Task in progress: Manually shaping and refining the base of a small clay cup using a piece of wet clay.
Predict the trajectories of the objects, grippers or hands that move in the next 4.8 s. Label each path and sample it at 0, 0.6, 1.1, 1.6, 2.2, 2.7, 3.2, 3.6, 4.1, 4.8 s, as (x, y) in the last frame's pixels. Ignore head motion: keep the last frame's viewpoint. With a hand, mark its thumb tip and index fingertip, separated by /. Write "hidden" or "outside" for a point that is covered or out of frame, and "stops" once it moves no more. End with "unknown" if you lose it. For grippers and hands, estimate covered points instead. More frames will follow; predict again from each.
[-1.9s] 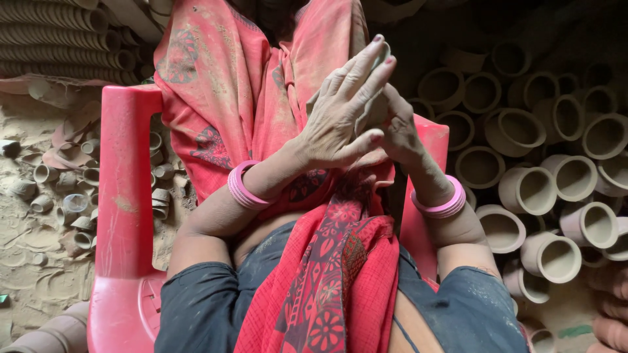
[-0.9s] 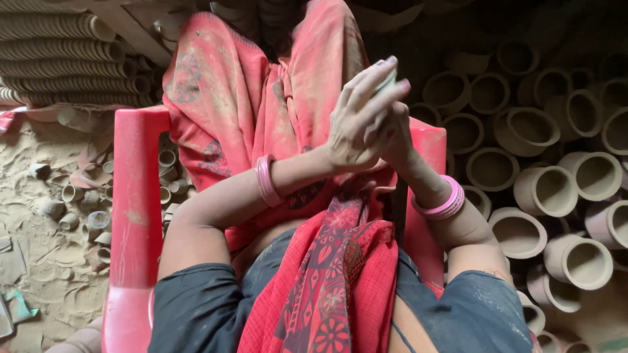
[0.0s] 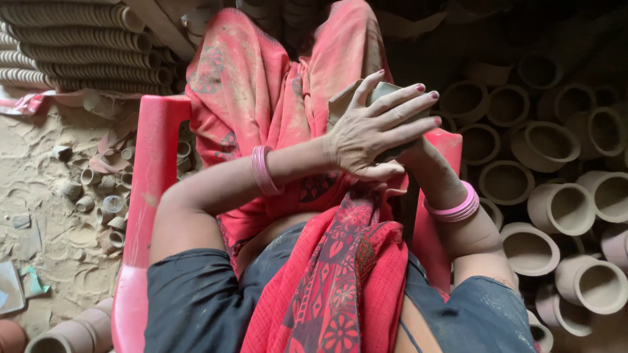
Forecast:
clay-coated flat sanding sheet: (361, 100) (347, 100) (373, 128) (365, 152) (368, 158) (368, 158) (344, 114) (366, 147) (344, 129) (350, 140)
small clay cup: hidden hidden hidden (383, 126) (378, 119) (382, 119) hidden hidden hidden (360, 133)
left hand: (405, 170)/(435, 119) (391, 157)/(421, 117) (376, 97)/(399, 77) (376, 105)/(382, 54) (367, 93)/(379, 58) (396, 121)/(369, 58) (399, 167)/(430, 145) (381, 79)/(396, 60) (413, 164)/(434, 127) (360, 88)/(377, 77)
right hand: (379, 127)/(394, 84) (406, 133)/(408, 100) (390, 109)/(379, 111) (386, 111)/(375, 127) (388, 105)/(377, 118) (372, 122)/(374, 119) (379, 127)/(375, 113) (385, 106)/(377, 111) (378, 121)/(369, 114) (358, 124)/(369, 120)

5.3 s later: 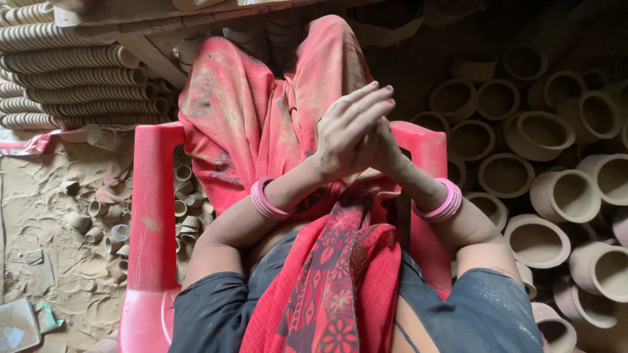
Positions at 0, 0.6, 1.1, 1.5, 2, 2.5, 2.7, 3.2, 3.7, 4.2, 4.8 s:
clay-coated flat sanding sheet: (341, 145) (344, 148) (353, 153) (357, 167) (373, 161) (317, 110) (281, 79) (181, 45) (172, 55) (151, 44) (168, 30)
small clay cup: (350, 131) (353, 127) hidden hidden hidden (396, 113) (406, 119) (398, 109) (393, 65) outside outside
left hand: (376, 130)/(387, 100) (345, 98)/(356, 77) (357, 106)/(370, 79) (363, 104)/(371, 87) (383, 100)/(392, 84) (301, 68)/(308, 52) (263, 35)/(269, 47) (144, 4)/outside (129, 28)/(136, 19) (113, 22)/(118, 13) (168, 25)/(172, 22)
right hand: (346, 133)/(349, 124) (344, 133)/(355, 122) (351, 124)/(352, 122) (351, 133)/(348, 119) (362, 140)/(364, 138) (426, 118)/(402, 105) (419, 141)/(419, 90) (409, 116)/(404, 109) (397, 69)/(397, 67) outside outside

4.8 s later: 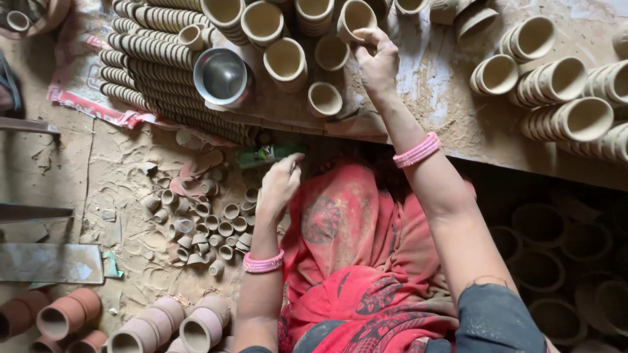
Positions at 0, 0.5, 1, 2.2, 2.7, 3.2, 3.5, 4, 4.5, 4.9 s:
clay-coated flat sanding sheet: (293, 167) (294, 163) (293, 164) hidden hidden hidden hidden hidden (432, 284) (450, 319)
small clay cup: (357, 21) (347, 1) (346, 5) hidden hidden hidden hidden hidden hidden hidden
rounded patterned clay cup: hidden outside (380, 4) (478, 176) (488, 196) (474, 230) (497, 252) (489, 263) (488, 326) hidden
left hand: (296, 166)/(299, 154) (298, 163)/(303, 152) (297, 163)/(301, 151) (304, 175)/(305, 166) (304, 178)/(305, 168) (301, 180)/(302, 170) (301, 180)/(303, 171) (304, 181)/(305, 170) (445, 338)/(488, 348) outside
right hand: (357, 47)/(355, 34) (343, 25)/(349, 2) (372, 35)/(373, 37) (496, 202)/(494, 194) (488, 219)/(501, 216) (510, 241)/(503, 224) (533, 253)/(486, 236) (523, 242)/(468, 250) (499, 280)/(455, 292) outside

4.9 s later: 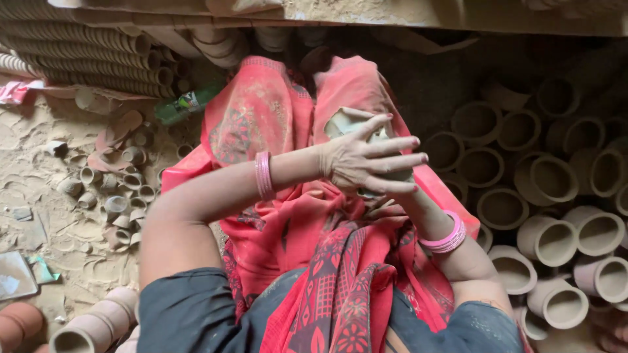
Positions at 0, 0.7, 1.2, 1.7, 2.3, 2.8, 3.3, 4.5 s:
clay-coated flat sanding sheet: (355, 127) (332, 144) (374, 117) (343, 122) (369, 135) (349, 110) (364, 163) (337, 135)
left hand: (374, 199)/(410, 189) (382, 183)/(410, 175) (366, 104)/(381, 88) (381, 188)/(399, 188) (373, 103)/(374, 76) (388, 178)/(420, 168) (391, 104)/(406, 76) (390, 185)/(420, 174)
right hand: (394, 114)/(417, 134) (388, 117)/(378, 119) (378, 126)/(371, 124) (395, 127)/(380, 115) (379, 129)/(368, 120) (371, 124)/(374, 113) (382, 124)/(376, 110) (377, 136)/(376, 125)

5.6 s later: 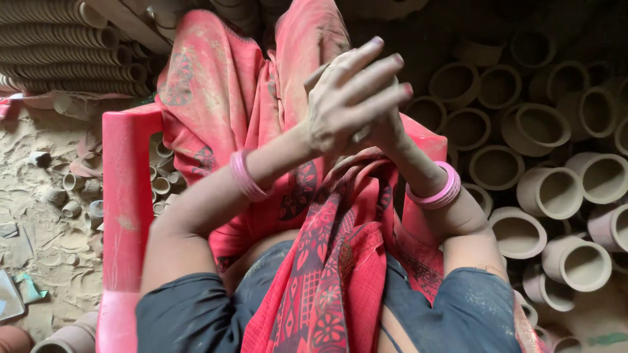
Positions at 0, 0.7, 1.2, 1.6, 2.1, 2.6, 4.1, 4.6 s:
clay-coated flat sanding sheet: (320, 78) (315, 90) (336, 142) (316, 75) (324, 73) (331, 83) (374, 95) (376, 89)
rounded patterned clay cup: hidden hidden (345, 115) (374, 73) (369, 68) (375, 61) (396, 80) (381, 73)
left hand: (378, 124)/(400, 88) (377, 129)/(397, 90) (343, 52)/(358, 43) (292, 34)/(310, 22) (325, 52)/(333, 21) (363, 98)/(375, 73) (380, 113)/(395, 93) (378, 103)/(390, 86)
right hand: (352, 92)/(349, 91) (348, 96)/(349, 93) (364, 91)/(347, 93) (394, 43)/(351, 70) (394, 42)/(367, 46) (398, 40)/(371, 48) (417, 53)/(384, 59) (397, 41)/(369, 47)

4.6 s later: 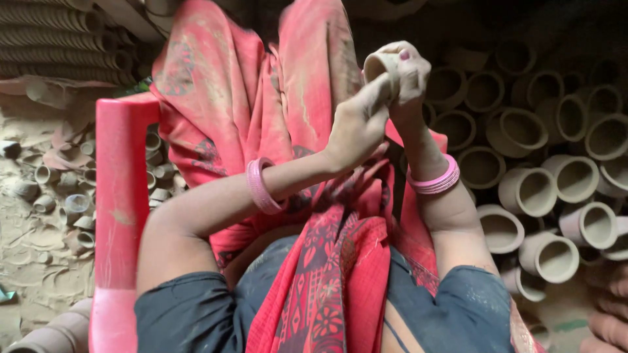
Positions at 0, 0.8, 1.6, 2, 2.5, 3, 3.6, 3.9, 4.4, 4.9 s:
clay-coated flat sanding sheet: (378, 90) (374, 88) (338, 52) (353, 49) (306, 44) (310, 36) (354, 33) (351, 26) (348, 48) (321, 45)
rounded patterned clay cup: (384, 75) (393, 70) (393, 75) (416, 59) (411, 51) (466, 29) (363, 56) (371, 47) (391, 48) (407, 66)
left hand: (379, 105)/(392, 88) (385, 108)/(401, 83) (372, 108)/(388, 94) (354, 43)/(365, 15) (291, 16)/(307, 28) (337, 24)/(352, 25) (324, 26)/(347, 15) (313, 22)/(333, 17) (328, 33)/(353, 22) (312, 33)/outside
right hand: (402, 44)/(372, 48) (387, 60)/(379, 56) (414, 48)/(386, 55) (450, 31)/(406, 42) (446, 31)/(410, 25) (437, 38)/(472, 14) (428, 37)/(459, 20) (422, 38)/(451, 23) (388, 58)/(392, 42) (436, 35)/(393, 46)

